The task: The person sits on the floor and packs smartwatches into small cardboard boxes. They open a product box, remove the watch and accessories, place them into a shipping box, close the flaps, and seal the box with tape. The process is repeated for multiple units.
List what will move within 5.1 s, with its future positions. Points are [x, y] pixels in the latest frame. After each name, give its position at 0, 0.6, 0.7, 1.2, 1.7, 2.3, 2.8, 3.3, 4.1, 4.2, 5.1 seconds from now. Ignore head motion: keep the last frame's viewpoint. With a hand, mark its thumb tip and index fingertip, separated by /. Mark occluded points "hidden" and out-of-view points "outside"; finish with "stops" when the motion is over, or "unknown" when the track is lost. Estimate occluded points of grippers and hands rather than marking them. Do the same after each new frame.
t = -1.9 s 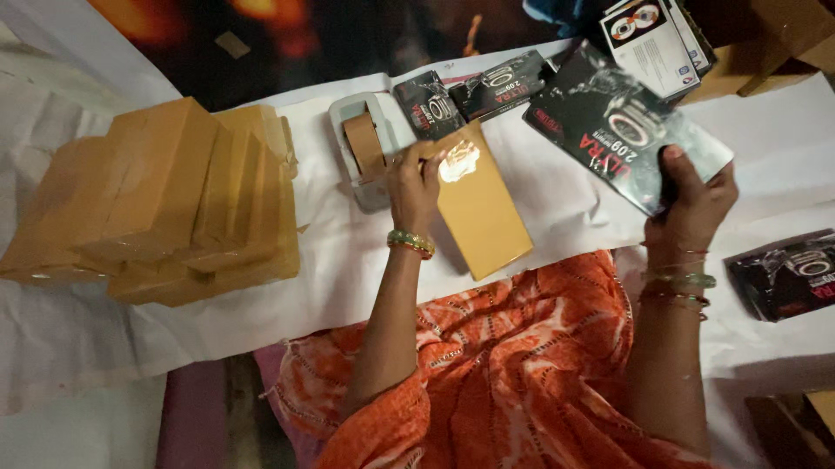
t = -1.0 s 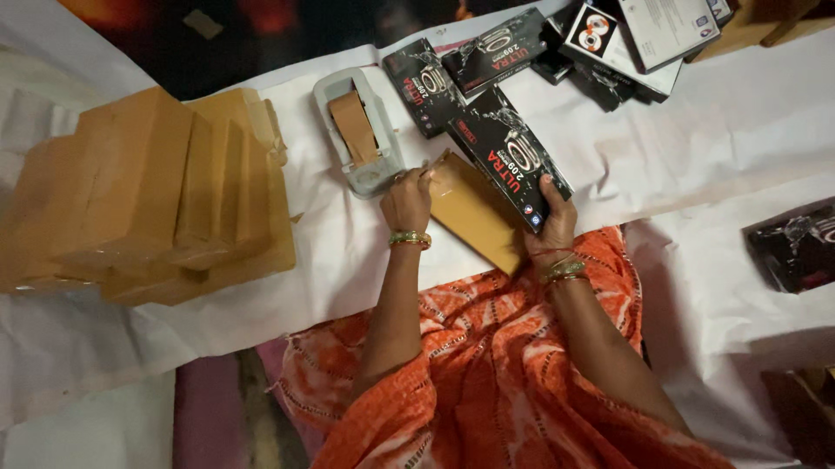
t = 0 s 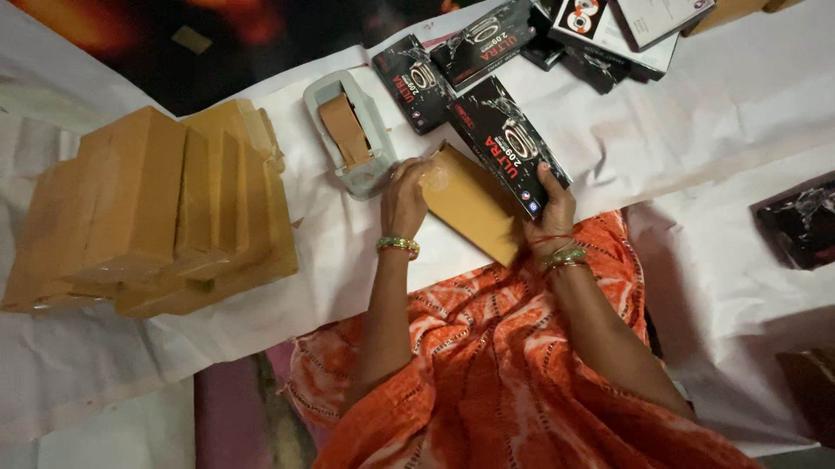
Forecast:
black ULTRA smartwatch box: [509, 146] [502, 152] [500, 151] [531, 141] [647, 76] [502, 70] [402, 35] [419, 24] [512, 43] [522, 40] [538, 26]
small brown cardboard box: [472, 206] [473, 207] [472, 206] [469, 186] [442, 141] [445, 155] [441, 150] [440, 141] [453, 144] stops
left hand: [417, 184]/[429, 160] [415, 167]/[428, 158] [419, 168]/[429, 159] [401, 116]/[398, 122] [413, 82]/[418, 87] [401, 112]/[411, 92] [423, 127]/[403, 106] [424, 130]/[433, 130] [430, 123]/[453, 97] [426, 137]/[454, 102] [462, 116]/[433, 130]
right hand: [543, 165]/[539, 155] [536, 168]/[536, 161] [536, 169]/[538, 161] [568, 161]/[556, 151] [694, 102]/[764, 59] [576, 67]/[584, 22] [460, 35]/[465, 15] [481, 24]/[483, 5] [568, 37]/outside [570, 32]/outside [601, 7]/outside

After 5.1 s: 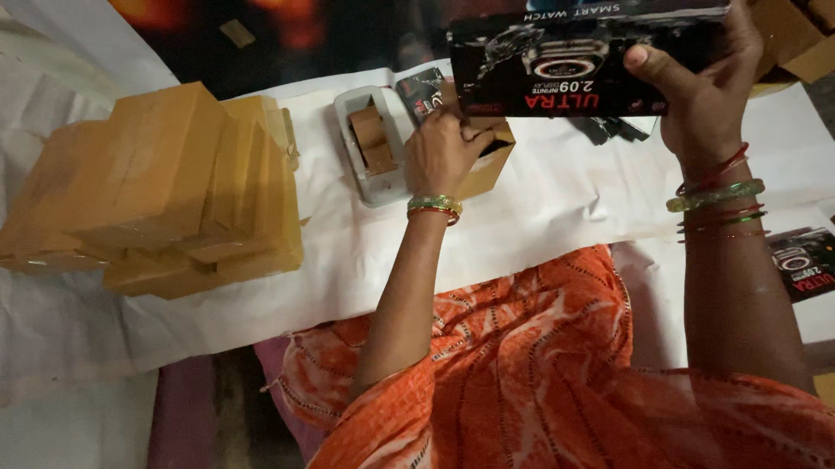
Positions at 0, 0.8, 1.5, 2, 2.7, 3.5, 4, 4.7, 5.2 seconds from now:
black ULTRA smartwatch box: [581, 63] [584, 77] [542, 71] [526, 84] [488, 83] [473, 129] hidden hidden hidden
small brown cardboard box: [483, 159] [477, 166] [469, 167] [470, 159] [462, 162] [465, 149] [465, 156] stops
left hand: [489, 136]/[461, 146] [513, 142]/[460, 139] [491, 150]/[461, 117] [441, 130]/[445, 106] [433, 135]/[428, 113] [437, 127]/[434, 102] [442, 124]/[440, 104] [433, 144]/[439, 126] [461, 141]/[448, 138]
right hand: [632, 54]/[666, 14] [630, 79]/[667, 50] [583, 63]/[594, 9] [551, 74]/[553, 21] [486, 78]/[487, 35] [532, 108]/[522, 94] [497, 123]/[485, 109] [499, 138]/[481, 118] [483, 136]/[488, 116]

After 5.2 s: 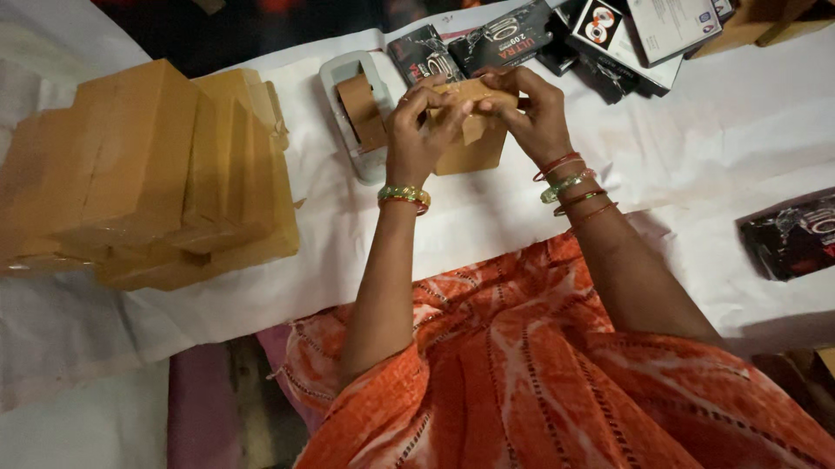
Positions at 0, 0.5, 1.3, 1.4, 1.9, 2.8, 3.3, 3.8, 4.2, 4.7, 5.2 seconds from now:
small brown cardboard box: [470, 130] [471, 132] [470, 132] [479, 141] [480, 167] [470, 178] [468, 180] [467, 178] [460, 171] [467, 169] [467, 169]
left hand: [462, 111]/[447, 108] [465, 109]/[445, 97] [467, 128]/[450, 90] [471, 132]/[451, 95] [449, 169]/[435, 158] [417, 197]/[416, 172] [432, 197]/[405, 174] [433, 197]/[407, 176] [430, 195]/[398, 176] [389, 180]/[337, 144] [375, 153]/[364, 107]
right hand: [486, 104]/[491, 81] [477, 112]/[492, 83] [474, 122]/[490, 72] [476, 123]/[494, 58] [482, 127]/[503, 59] [520, 195]/[514, 160] [522, 182]/[545, 150] [508, 183]/[533, 158] [502, 167]/[521, 138] [386, 135]/[398, 133] [380, 131]/[396, 129]

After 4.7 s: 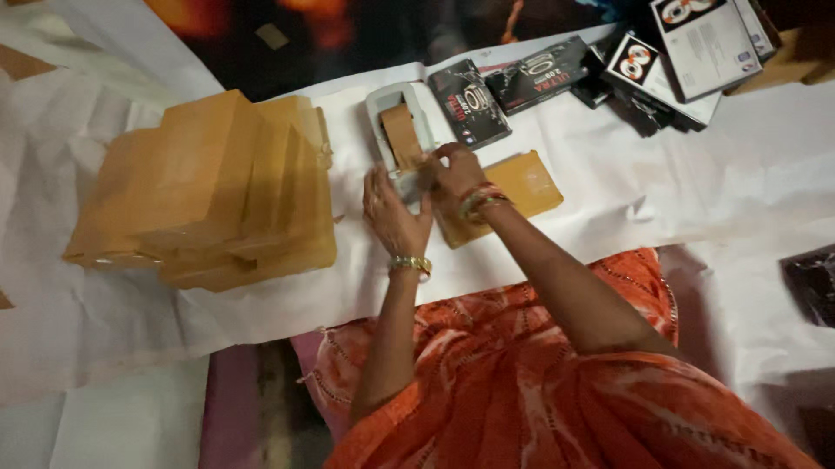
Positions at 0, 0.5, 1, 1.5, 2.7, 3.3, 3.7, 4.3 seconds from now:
small brown cardboard box: [501, 197] [501, 197] [501, 197] [508, 191] [513, 166] [504, 168] [504, 173] [512, 172]
left hand: [427, 200]/[382, 165] [416, 173]/[408, 130] [415, 182]/[414, 141] [547, 213]/[538, 145] [522, 172]/[506, 121] [493, 161]/[499, 125] [489, 165]/[498, 128] [509, 168]/[499, 132]
right hand: [427, 157]/[438, 155] [422, 153]/[437, 151] [440, 181]/[452, 182] [595, 169]/[597, 173] [650, 121]/[652, 121] [527, 146]/[522, 148] [522, 140]/[517, 136] [518, 165]/[510, 128]

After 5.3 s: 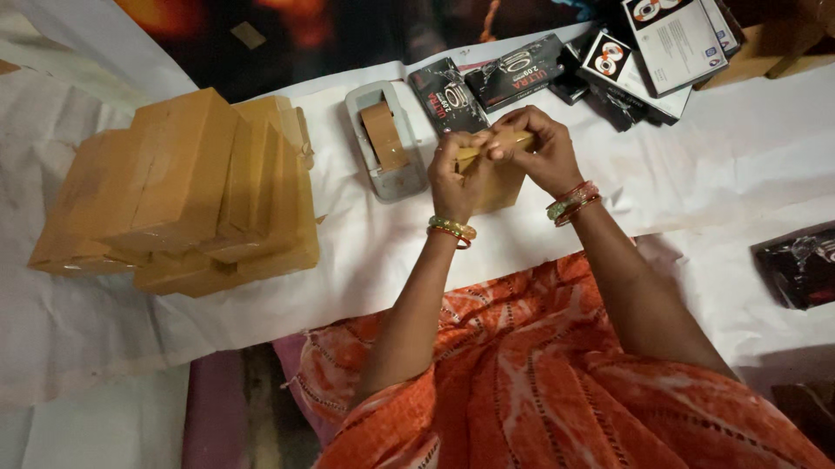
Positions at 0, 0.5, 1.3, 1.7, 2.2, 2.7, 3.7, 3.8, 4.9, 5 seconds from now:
small brown cardboard box: [493, 172] [498, 162] [491, 166] [495, 158] [485, 199] [485, 198] [492, 197] [505, 194] [81, 186] [83, 184]
left hand: [484, 149]/[474, 142] [461, 136]/[468, 129] [490, 147]/[481, 140] [487, 159]/[437, 133] [453, 205]/[426, 189] [449, 202]/[430, 183] [439, 196]/[436, 194] [456, 190]/[447, 189] [46, 236]/[27, 253] [49, 237]/[23, 257]
right hand: [493, 154]/[504, 135] [509, 122]/[519, 113] [500, 158]/[503, 126] [507, 149]/[523, 124] [546, 185]/[551, 165] [513, 183]/[537, 152] [532, 175]/[544, 155] [543, 175]/[550, 155] [547, 184]/[558, 169] [549, 183]/[561, 168]

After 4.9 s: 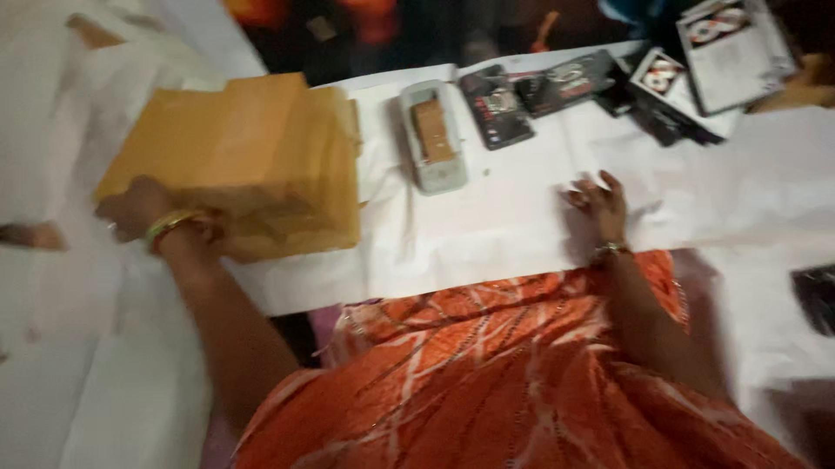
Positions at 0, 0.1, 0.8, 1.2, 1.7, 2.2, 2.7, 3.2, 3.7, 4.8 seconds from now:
small brown cardboard box: [163, 150] [167, 147] [324, 89] stops
bunch of open cardboard boxes: outside outside outside outside [827, 301] [829, 227] [787, 159] [795, 136] [799, 125] [799, 125]
black ULTRA smartwatch box: [817, 300] [817, 300] [817, 300] [817, 300] outside outside outside stops
black smartwatch box with white back: [681, 98] [681, 98] [681, 98] [681, 98] [681, 98] [681, 98] [681, 98] [681, 98] [687, 79] [612, 123]
left hand: [134, 189]/[116, 203] [136, 190]/[113, 206] [509, 190]/[505, 177] [503, 197]/[505, 190] [506, 196]/[507, 190] [508, 195]/[508, 190] [509, 198]/[510, 192] [510, 199]/[511, 193] [507, 199]/[509, 194] [510, 191]/[509, 193]
right hand: [591, 185]/[604, 172] [594, 185]/[606, 172] [780, 195]/[831, 176] outside outside outside/[828, 246] [790, 175]/[807, 183] [683, 150]/[724, 130] [652, 126]/[672, 93] [661, 83]/[681, 59]

